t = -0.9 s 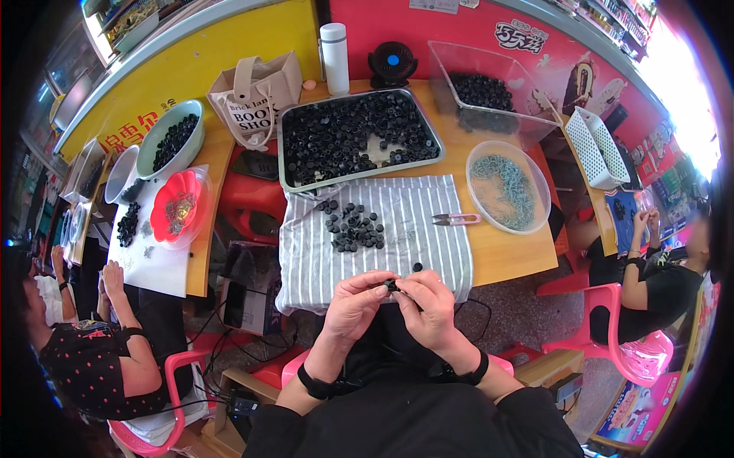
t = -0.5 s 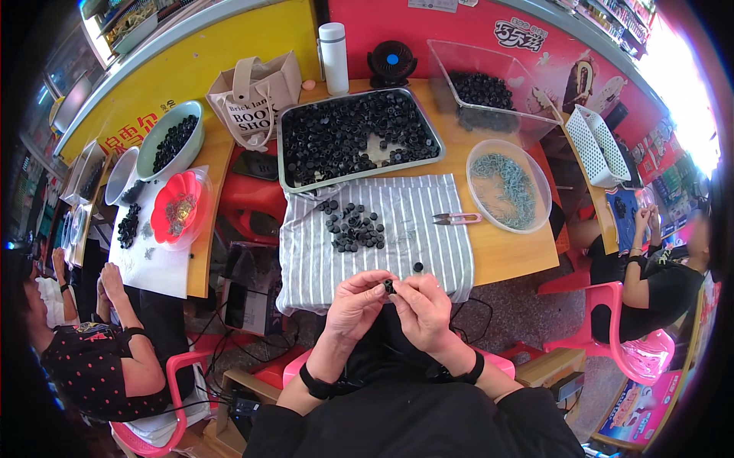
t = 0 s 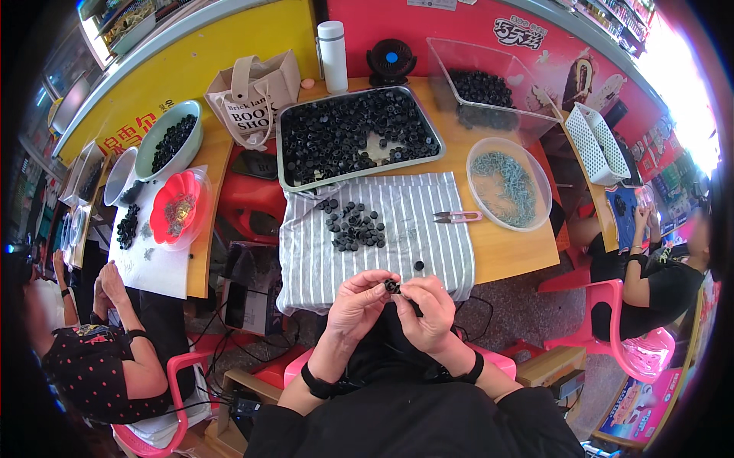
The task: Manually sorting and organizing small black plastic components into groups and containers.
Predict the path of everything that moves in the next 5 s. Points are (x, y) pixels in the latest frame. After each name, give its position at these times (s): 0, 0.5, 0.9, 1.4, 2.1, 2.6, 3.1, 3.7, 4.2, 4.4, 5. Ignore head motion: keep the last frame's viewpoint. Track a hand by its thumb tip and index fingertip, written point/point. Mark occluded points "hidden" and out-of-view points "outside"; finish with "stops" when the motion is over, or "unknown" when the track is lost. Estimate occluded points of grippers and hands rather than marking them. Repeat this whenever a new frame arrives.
small black plastic component: (391, 285) (390, 288) (391, 288) (391, 290) (393, 294) (394, 291) (392, 284) (393, 283) (410, 277) hidden hidden
left hand: (378, 287)/(385, 273) (380, 290)/(387, 277) (382, 292)/(389, 280) (382, 294)/(390, 282) (383, 296)/(391, 287) (383, 291)/(391, 284) (382, 283)/(390, 272) (380, 282)/(388, 263) (373, 271)/(381, 254) (366, 270)/(370, 255) (366, 266)/(370, 256)
right hand: (398, 294)/(403, 289) (395, 297)/(399, 289) (396, 297)/(397, 291) (397, 301)/(395, 296) (391, 300)/(401, 292) (394, 296)/(403, 288) (395, 290)/(395, 274) (390, 286)/(391, 277) (406, 286)/(407, 273) (463, 193)/(462, 178) (385, 224)/(376, 216)

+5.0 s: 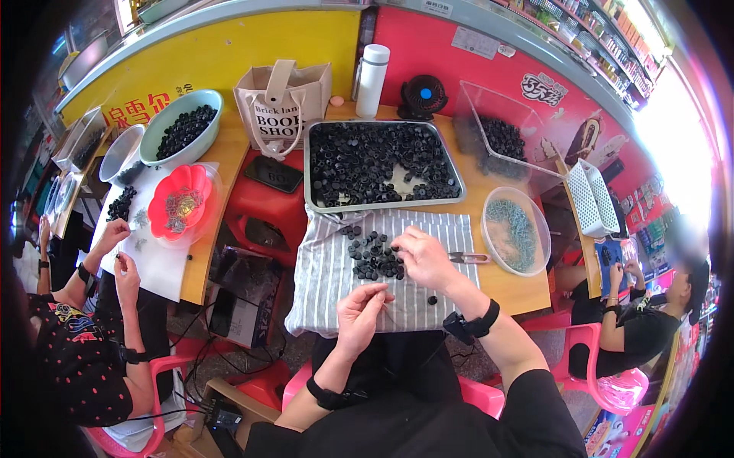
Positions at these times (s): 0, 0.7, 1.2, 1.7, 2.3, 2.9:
small black plastic component: hidden (372, 247) (410, 309) (400, 295) (398, 295) (377, 288)
left hand: (381, 294)/(386, 286) (379, 291)/(385, 283) (396, 305)/(405, 296) (391, 301)/(396, 287) (388, 301)/(395, 288) (367, 291)/(372, 280)
right hand: (402, 256)/(395, 247) (379, 251)/(376, 245) (414, 313)/(413, 303) (414, 280)/(417, 277) (450, 298)/(450, 295) (410, 279)/(410, 273)

